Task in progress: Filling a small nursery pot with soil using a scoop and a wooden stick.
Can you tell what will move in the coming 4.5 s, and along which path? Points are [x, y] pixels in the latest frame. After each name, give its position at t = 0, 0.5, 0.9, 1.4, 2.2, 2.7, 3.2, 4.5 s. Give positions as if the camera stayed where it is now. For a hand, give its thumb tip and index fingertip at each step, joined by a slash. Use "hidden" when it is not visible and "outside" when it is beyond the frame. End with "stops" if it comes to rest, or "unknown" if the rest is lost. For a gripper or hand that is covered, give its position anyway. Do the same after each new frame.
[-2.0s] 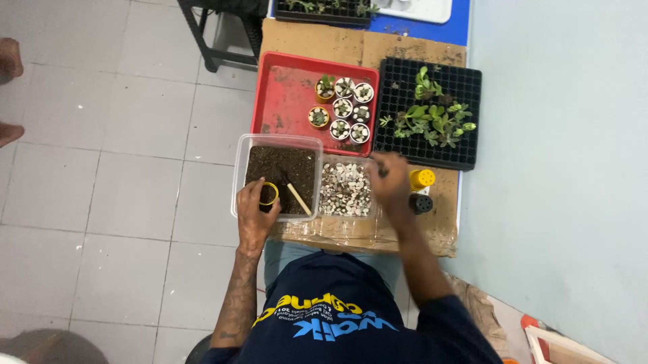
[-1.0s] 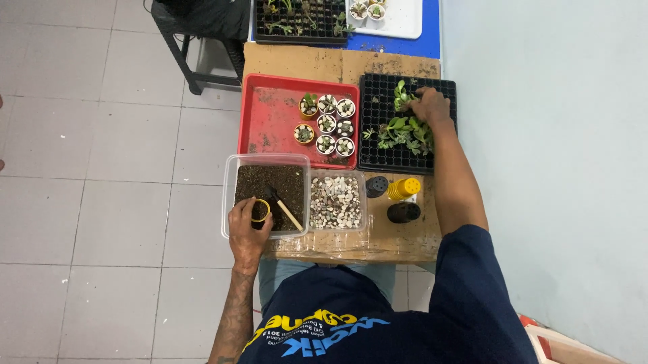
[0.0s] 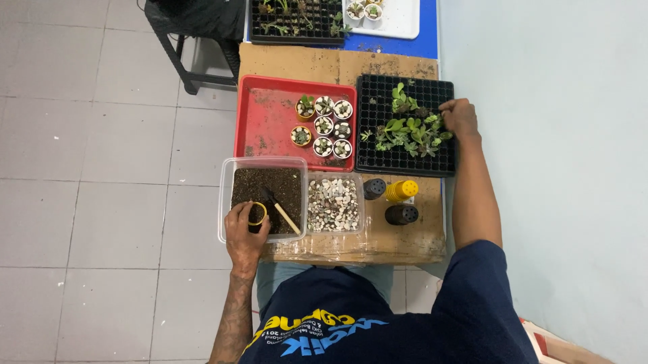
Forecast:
small green succulent seedling: hidden [433, 116] [422, 108] [274, 206] [258, 219] [259, 207] [256, 217] [259, 213]
right hand: [445, 110]/[440, 107] [435, 116]/[438, 113] [429, 109]/[428, 103] [278, 210]/[276, 204] [259, 220]/[263, 214] [264, 212]/[263, 205] [264, 217]/[261, 215] [262, 216]/[264, 211]

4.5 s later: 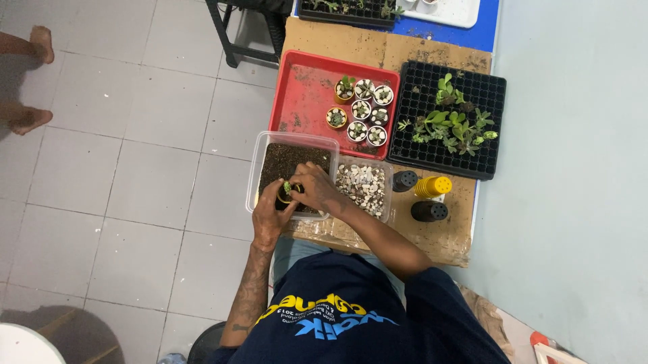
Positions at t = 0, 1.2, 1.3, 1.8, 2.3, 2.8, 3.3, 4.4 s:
small yellow nursery pot: [287, 193] [289, 193] [289, 193] [287, 194] [287, 194] [288, 193] [287, 190] [270, 188]
small green succulent seedling: [288, 188] [292, 188] [291, 188] [288, 191] [288, 190] [287, 190] [286, 190] [269, 187]
left hand: [297, 199]/[282, 179] [297, 198]/[285, 180] [297, 198]/[283, 180] [296, 199]/[281, 179] [296, 200]/[282, 181] [297, 198]/[285, 182] [298, 197]/[282, 181] [281, 194]/[263, 180]
right hand: [291, 192]/[292, 187] [289, 194]/[294, 189] [289, 193]/[294, 188] [282, 188]/[289, 179] [282, 194]/[287, 178] [288, 189]/[287, 183] [313, 200]/[320, 195] [320, 185]/[322, 187]

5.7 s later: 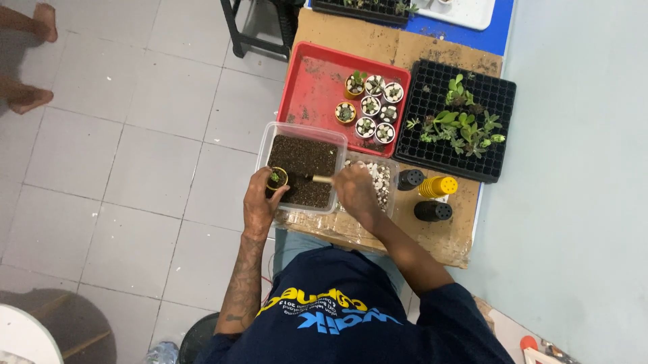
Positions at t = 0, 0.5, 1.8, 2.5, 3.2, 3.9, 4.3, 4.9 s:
small yellow nursery pot: [276, 179] [278, 175] [287, 177] [297, 190] [302, 189] [293, 183] stops
small green succulent seedling: [274, 178] [277, 173] [286, 176] [297, 188] [303, 187] [293, 181] stops
mini scoop with wooden handle: [315, 178] [320, 192] [330, 170] [338, 172] [330, 167] [316, 189] [342, 162] [329, 167]
left hand: [289, 187]/[270, 170] [290, 184]/[272, 165] [297, 189]/[287, 166] [298, 204]/[308, 182] [303, 202]/[314, 182] [295, 194]/[304, 174] [296, 199]/[303, 179] [300, 192]/[305, 172]
right hand: [336, 180]/[335, 181] [341, 185]/[335, 185] [347, 171]/[346, 169] [361, 167]/[357, 167] [357, 160]/[353, 157] [330, 180]/[327, 183] [367, 156]/[362, 155] [355, 168]/[350, 164]

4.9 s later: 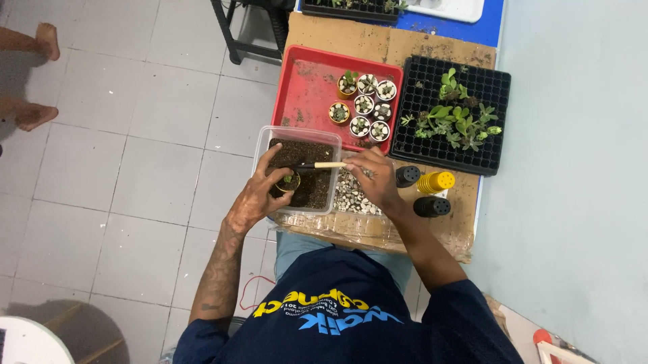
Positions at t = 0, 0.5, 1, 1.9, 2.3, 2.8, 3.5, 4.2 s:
small yellow nursery pot: [288, 181] [283, 169] [288, 174] [288, 170] [287, 165] [303, 187] [307, 187] [289, 173]
small green succulent seedling: [288, 179] [282, 168] [287, 172] [287, 169] [285, 164] [303, 185] [307, 186] [287, 173]
mini scoop with wooden handle: [321, 165] [330, 175] [338, 167] [341, 163] [333, 173] [340, 166] [340, 164] [320, 153]
left hand: [293, 191]/[296, 171] [291, 178]/[282, 158] [296, 184]/[291, 167] [297, 177]/[289, 161] [297, 171]/[288, 154] [306, 198]/[306, 148] [309, 200]/[309, 148] [298, 183]/[273, 153]
right hand: [347, 164]/[342, 160] [356, 173]/[353, 172] [365, 160]/[358, 160] [367, 160]/[360, 158] [361, 174]/[354, 174] [366, 158]/[361, 158] [365, 152]/[360, 151] [376, 154]/[376, 142]

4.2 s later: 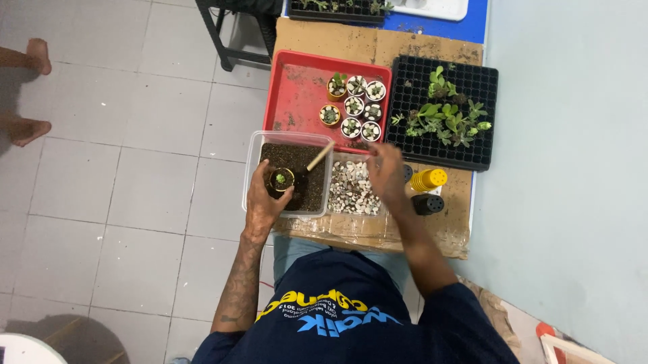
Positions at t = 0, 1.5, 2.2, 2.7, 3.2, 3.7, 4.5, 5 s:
small yellow nursery pot: [281, 179] [290, 188] [288, 187] [291, 191] [296, 187] [290, 181] [290, 182] [304, 188]
small green succulent seedling: [279, 179] [289, 188] [287, 188] [290, 191] [296, 186] [290, 179] [289, 181] [303, 188]
white pebble: hidden hidden [355, 165] [343, 176] hidden hidden hidden hidden
left hand: [291, 188]/[264, 160] [298, 198]/[281, 169] [297, 196]/[284, 170] [302, 203]/[281, 173] [301, 201]/[287, 167] [304, 190]/[277, 166] [304, 193]/[278, 168] [317, 201]/[292, 175]
right hand: [367, 156]/[367, 145] [342, 170]/[346, 170] [344, 165]/[344, 161] [342, 175]/[343, 172] [312, 191]/[312, 193] [309, 203]/[311, 204] [313, 202]/[315, 207] [319, 172]/[315, 176]

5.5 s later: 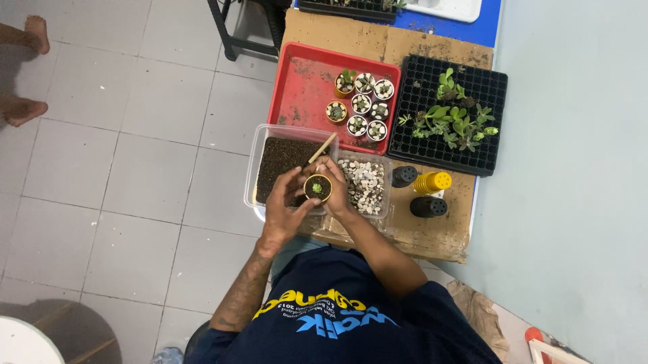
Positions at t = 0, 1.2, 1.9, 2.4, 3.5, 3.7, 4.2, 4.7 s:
small yellow nursery pot: [317, 188] [316, 188] [314, 187] [292, 180] [291, 179] [291, 179] [293, 181] [298, 186]
small green succulent seedling: [317, 188] [316, 188] [314, 187] [292, 179] [290, 179] [290, 178] [292, 180] [297, 186]
white pebble: hidden hidden hidden [314, 170] [300, 179] [300, 180] [302, 181] [306, 187]
left hand: [320, 201]/[299, 168] [312, 204]/[307, 173] [327, 211]/[299, 165] [308, 190]/[286, 170] [304, 189]/[283, 168] [305, 189]/[284, 170] [305, 190]/[286, 172] [309, 196]/[293, 173]
right hand: [320, 164]/[315, 164] [317, 163]/[313, 164] [316, 163]/[311, 163] [312, 168]/[312, 165] [348, 164]/[346, 161] [360, 176]/[355, 170] [350, 168]/[351, 164] [312, 173]/[309, 174]

